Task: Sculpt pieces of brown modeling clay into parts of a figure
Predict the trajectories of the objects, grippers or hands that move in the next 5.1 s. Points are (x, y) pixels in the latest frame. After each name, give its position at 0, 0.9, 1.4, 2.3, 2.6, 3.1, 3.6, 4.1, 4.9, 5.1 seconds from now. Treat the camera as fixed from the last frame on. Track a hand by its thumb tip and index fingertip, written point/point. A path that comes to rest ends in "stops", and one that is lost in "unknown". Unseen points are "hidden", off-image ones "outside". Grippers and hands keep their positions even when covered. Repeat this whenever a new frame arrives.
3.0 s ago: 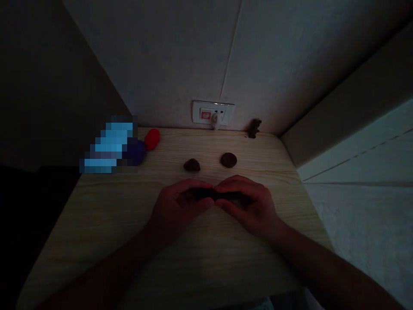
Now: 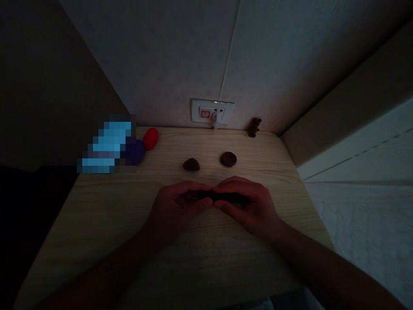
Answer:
dark brown clay roll: (219, 196) (218, 196) (219, 198) (221, 198) (221, 198) (210, 211) (207, 199) (203, 200) stops
left hand: (215, 202)/(212, 190) (211, 201)/(209, 192) (212, 203)/(210, 195) (214, 202)/(211, 191) (214, 203)/(210, 193) (212, 194)/(206, 173) (218, 208)/(214, 194) stops
right hand: (215, 207)/(213, 193) (215, 208)/(213, 193) (214, 210)/(211, 193) (216, 207)/(215, 196) (216, 208)/(214, 197) (215, 210)/(218, 188) (215, 208)/(223, 191) (216, 206)/(214, 195) (213, 208)/(211, 197) (213, 210)/(210, 199)

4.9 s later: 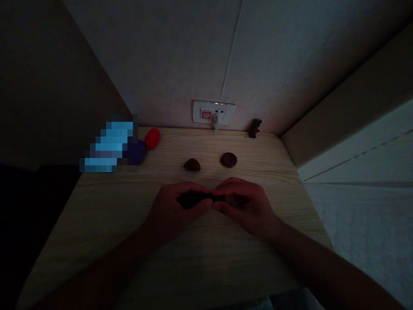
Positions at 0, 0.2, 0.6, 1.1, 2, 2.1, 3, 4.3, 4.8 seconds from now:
left hand: (210, 201)/(212, 195) (211, 200)/(212, 195) (214, 203)/(210, 192) (216, 206)/(212, 194) (213, 203)/(209, 195) (213, 201)/(210, 194) (214, 204)/(209, 193) (211, 205)/(211, 195) (207, 206)/(211, 193)

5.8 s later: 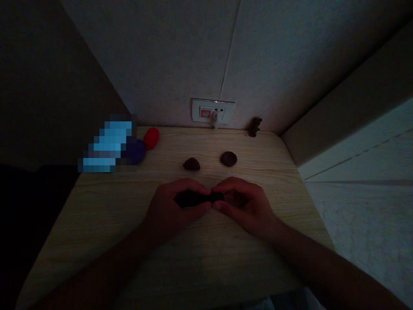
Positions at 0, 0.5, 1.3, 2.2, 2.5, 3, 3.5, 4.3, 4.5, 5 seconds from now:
left hand: (210, 204)/(207, 196) (210, 202)/(209, 194) (211, 204)/(210, 193) (208, 205)/(208, 195) (208, 202)/(206, 197) (210, 203)/(210, 193) (209, 200)/(209, 192) (212, 204)/(215, 192) stops

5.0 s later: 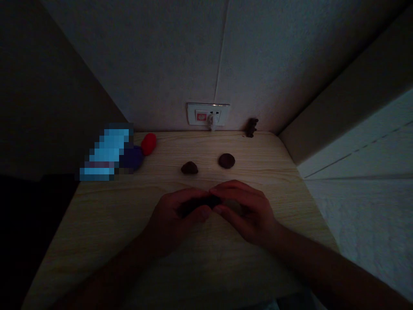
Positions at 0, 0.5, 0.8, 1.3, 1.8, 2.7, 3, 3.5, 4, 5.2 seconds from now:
dark brown clay roll: (200, 202) (201, 205) (198, 202) (198, 203) (197, 202) (199, 200) (199, 203) (201, 201) (205, 201) (199, 182)
left hand: (210, 209)/(213, 198) (215, 216)/(209, 204) (211, 209)/(208, 198) (209, 208)/(208, 197) (207, 204)/(210, 200) (208, 200)/(209, 201) (212, 209)/(211, 198) (208, 202)/(213, 195) (203, 189)/(206, 210) (197, 182)/(204, 194)
right hand: (218, 211)/(211, 194) (216, 213)/(209, 198) (216, 209)/(213, 193) (215, 212)/(208, 200) (215, 213)/(208, 202) (216, 213)/(211, 194) (216, 210)/(211, 198) (219, 208)/(213, 198) (215, 205)/(206, 187) (206, 186)/(196, 171)

